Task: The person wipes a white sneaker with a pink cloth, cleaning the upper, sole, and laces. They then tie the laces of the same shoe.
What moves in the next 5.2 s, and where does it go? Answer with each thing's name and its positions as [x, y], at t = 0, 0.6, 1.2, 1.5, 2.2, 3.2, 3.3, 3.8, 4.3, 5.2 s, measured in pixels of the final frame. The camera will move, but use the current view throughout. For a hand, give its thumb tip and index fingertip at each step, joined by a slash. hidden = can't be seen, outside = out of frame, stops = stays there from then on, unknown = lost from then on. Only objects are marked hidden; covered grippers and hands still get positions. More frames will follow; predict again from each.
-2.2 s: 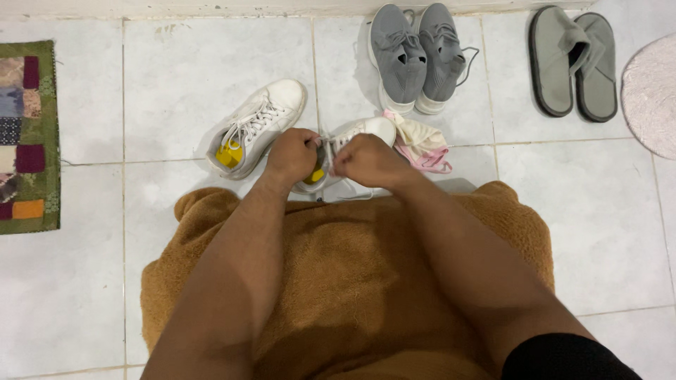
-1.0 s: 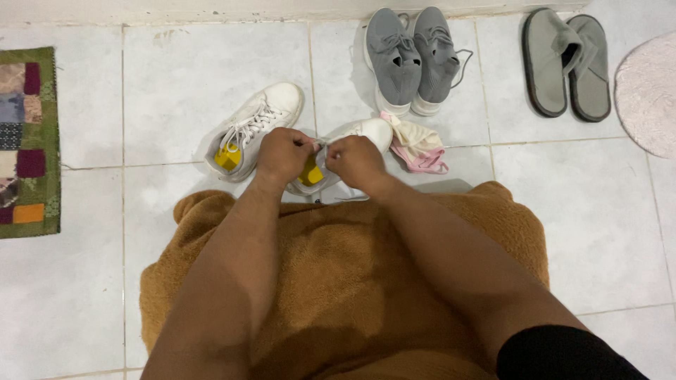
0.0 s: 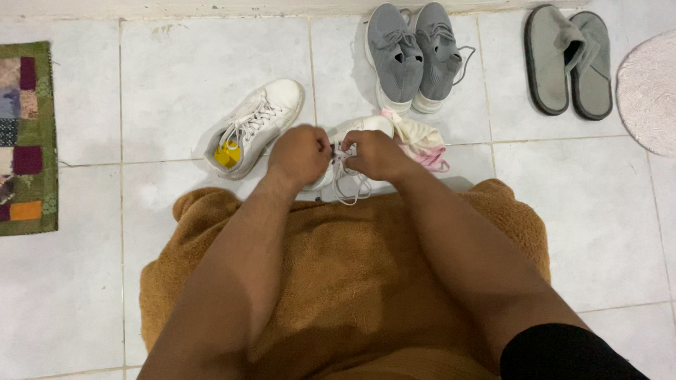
white sneaker with yellow insole: [338, 154] [341, 148] [336, 155] [337, 155] [343, 151] [338, 146] [342, 139] [343, 64] [344, 128] [339, 158]
left hand: [327, 151]/[324, 154] [337, 160]/[329, 160] [324, 155]/[320, 157] [320, 158]/[321, 147] [327, 163]/[321, 150] [324, 167]/[327, 157] [326, 165]/[332, 156] [311, 116]/[317, 105] [320, 139]/[318, 97] [321, 159]/[337, 129]
right hand: [347, 164]/[346, 152] [357, 197]/[348, 196] [341, 156]/[342, 152] [347, 166]/[346, 160] [385, 120]/[387, 101] [367, 149]/[385, 154] [370, 132]/[382, 139] [391, 84]/[403, 55] [390, 149]/[399, 137] [349, 147]/[349, 143]

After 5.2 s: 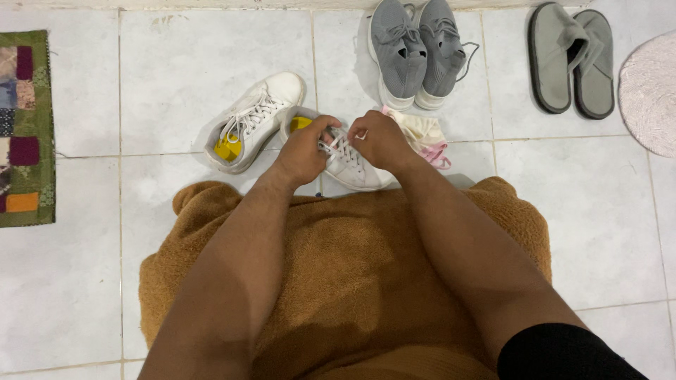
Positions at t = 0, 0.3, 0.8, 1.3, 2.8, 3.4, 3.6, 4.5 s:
left hand: [323, 157]/[339, 128] [328, 155]/[333, 135] [325, 157]/[323, 143] [323, 154]/[326, 155] [323, 159]/[327, 152] [324, 164]/[328, 158] [324, 162]/[328, 156] [319, 165]/[327, 162]
right hand: [351, 146]/[351, 141] [344, 145]/[345, 139] [340, 148]/[347, 150] [347, 154]/[345, 139] [342, 152]/[332, 141] [352, 143]/[352, 146] [363, 120]/[360, 116] [355, 135]/[351, 142]

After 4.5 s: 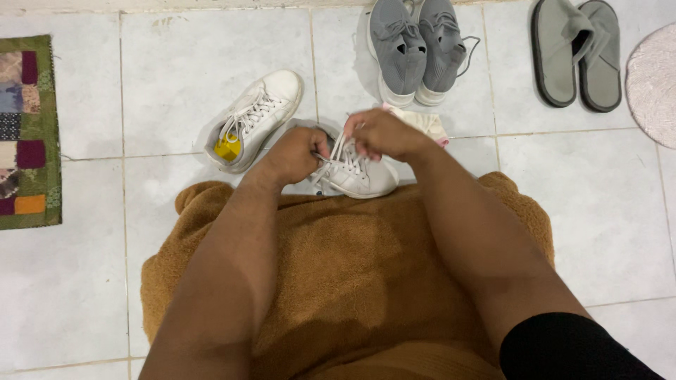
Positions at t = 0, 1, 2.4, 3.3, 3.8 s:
left hand: [318, 164]/[325, 161] [320, 161]/[325, 156] [329, 158]/[332, 150] [337, 145]/[331, 148] [337, 132]/[334, 152]
right hand: [353, 133]/[350, 140] [341, 157]/[343, 160] [349, 123]/[345, 123] [355, 158]/[350, 139] [351, 122]/[342, 108]

